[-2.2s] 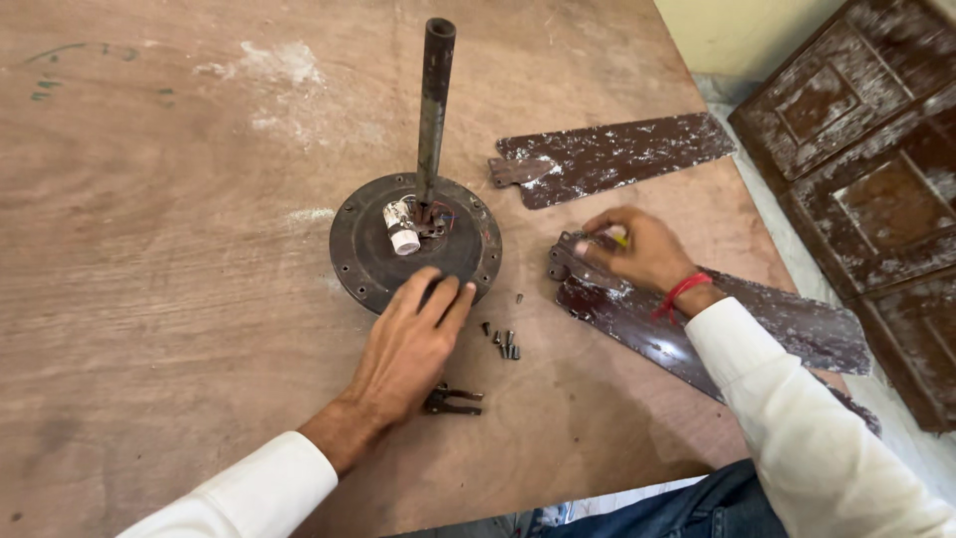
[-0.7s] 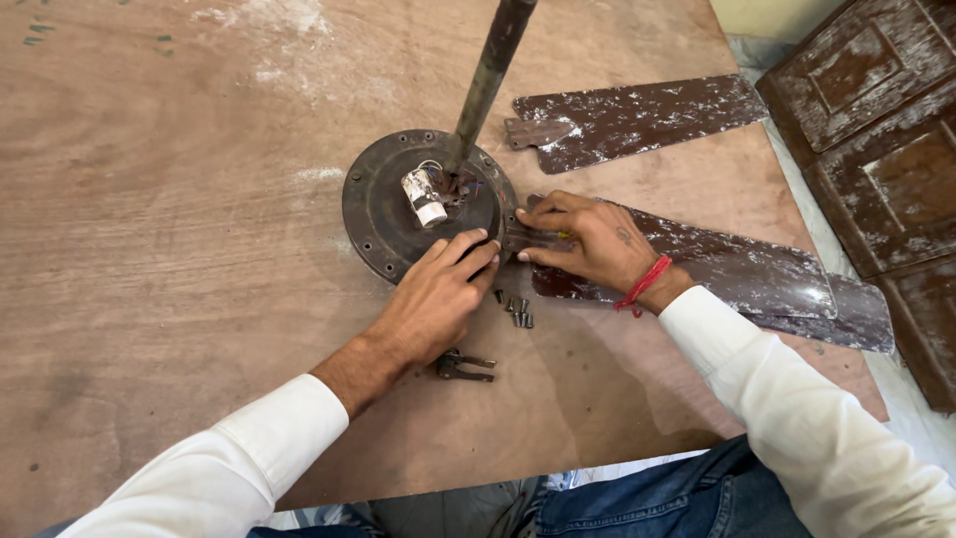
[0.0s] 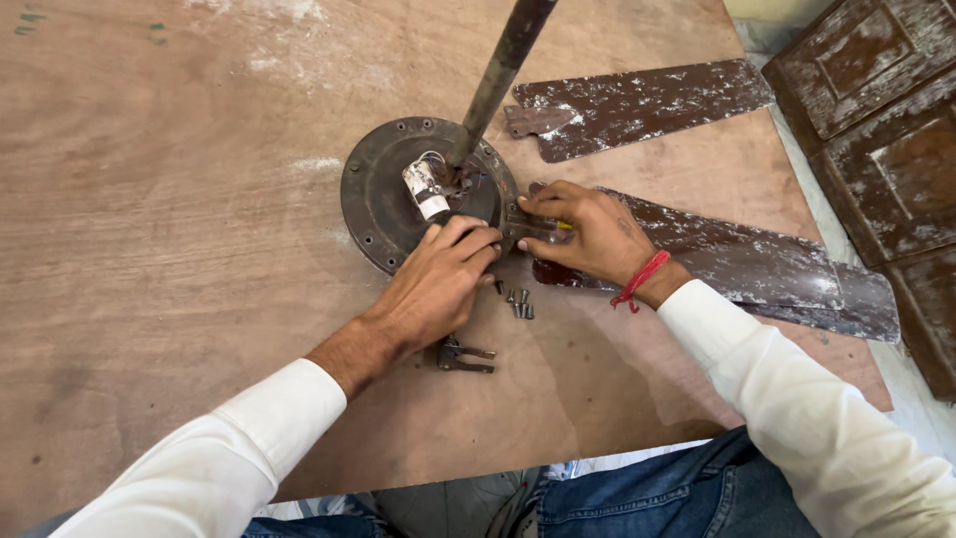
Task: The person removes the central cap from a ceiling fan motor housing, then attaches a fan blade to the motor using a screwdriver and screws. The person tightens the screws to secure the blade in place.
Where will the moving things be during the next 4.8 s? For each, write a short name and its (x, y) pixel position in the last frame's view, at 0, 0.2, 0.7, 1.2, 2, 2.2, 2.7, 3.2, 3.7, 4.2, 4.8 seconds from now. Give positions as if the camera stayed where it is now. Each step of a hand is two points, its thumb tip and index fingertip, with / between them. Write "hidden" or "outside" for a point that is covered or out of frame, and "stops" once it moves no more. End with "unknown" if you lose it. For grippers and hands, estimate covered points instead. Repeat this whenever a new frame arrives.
yellow-handled screwdriver: (560, 226) (560, 225) (575, 225) (613, 245) (592, 209) (591, 196) (569, 209) (561, 224) stops
left hand: (485, 284)/(496, 253) (489, 277)/(496, 247) (465, 278)/(503, 225) (470, 280)/(504, 225) (465, 279)/(503, 224) (465, 279)/(504, 223) (492, 275)/(499, 225) (492, 278)/(501, 233) (494, 276)/(500, 224) stops
right hand: (525, 248)/(523, 204) (525, 247)/(521, 202) (531, 238)/(535, 217) (543, 296)/(523, 292) (556, 220)/(562, 215) (559, 196)/(563, 192) (532, 216)/(534, 193) (525, 245)/(533, 203) stops

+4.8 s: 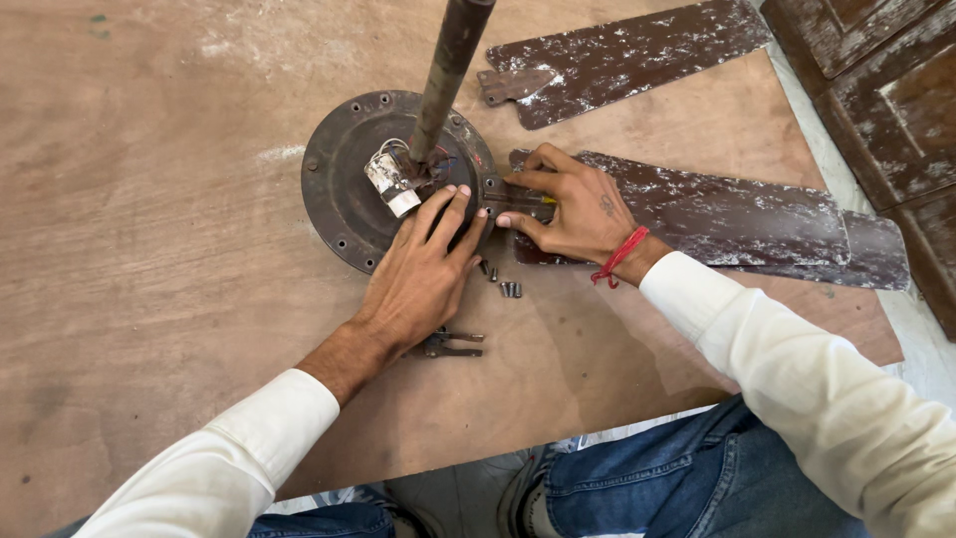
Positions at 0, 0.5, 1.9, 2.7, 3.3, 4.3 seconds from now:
right hand: (501, 227)/(513, 179) (501, 227)/(513, 181) (501, 227)/(505, 177) (512, 203)/(512, 161) (498, 232)/(502, 178) (497, 230)/(502, 180)

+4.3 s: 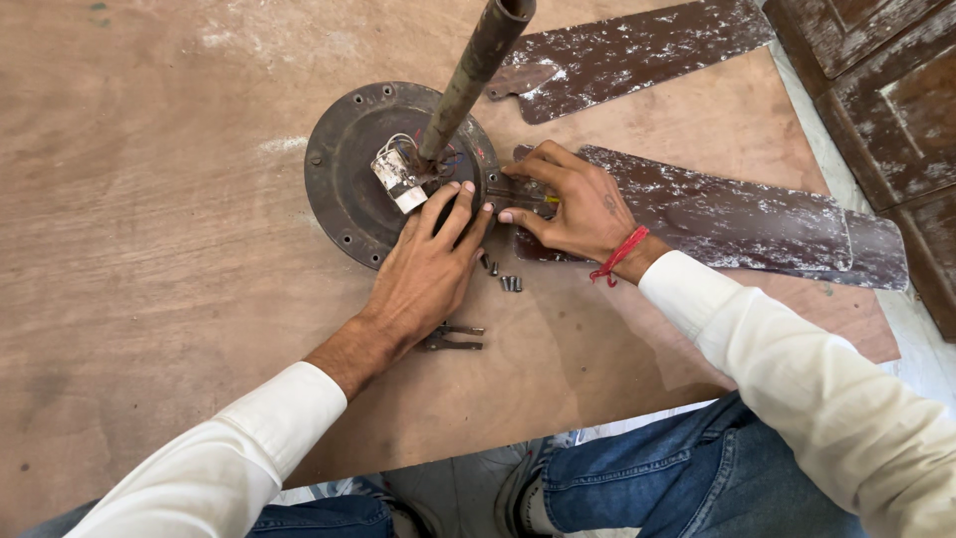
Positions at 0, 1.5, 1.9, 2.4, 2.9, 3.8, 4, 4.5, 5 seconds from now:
yellow-handled screwdriver: (551, 199) (546, 186) (542, 186) (540, 191) (536, 186) (542, 186) (542, 186) (544, 186) (570, 160)
right hand: (502, 221)/(508, 171) (509, 179)/(501, 162) (504, 184)/(501, 168) (506, 185)/(497, 170) (497, 185)/(504, 172) (503, 186)/(503, 169) (507, 184)/(505, 168) (500, 184)/(508, 170) (557, 181)/(529, 143)

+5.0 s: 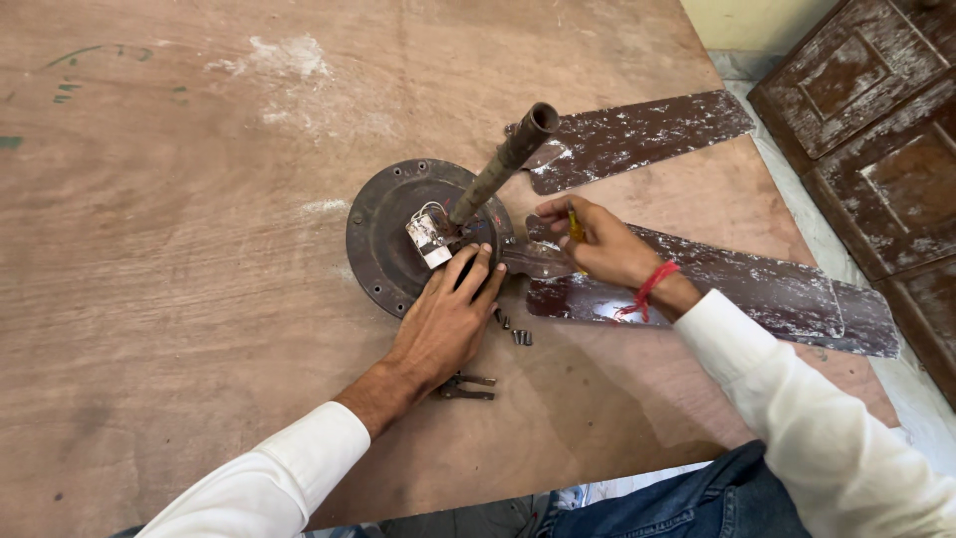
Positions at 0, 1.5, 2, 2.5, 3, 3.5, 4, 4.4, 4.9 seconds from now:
yellow-handled screwdriver: (574, 226) (540, 220) (540, 220) (537, 222) (532, 223) stops
right hand: (563, 244)/(537, 210) (554, 223)/(551, 192) (552, 222)/(555, 190) (545, 224)/(543, 184) (542, 221)/(552, 195) (550, 217)/(557, 192) stops

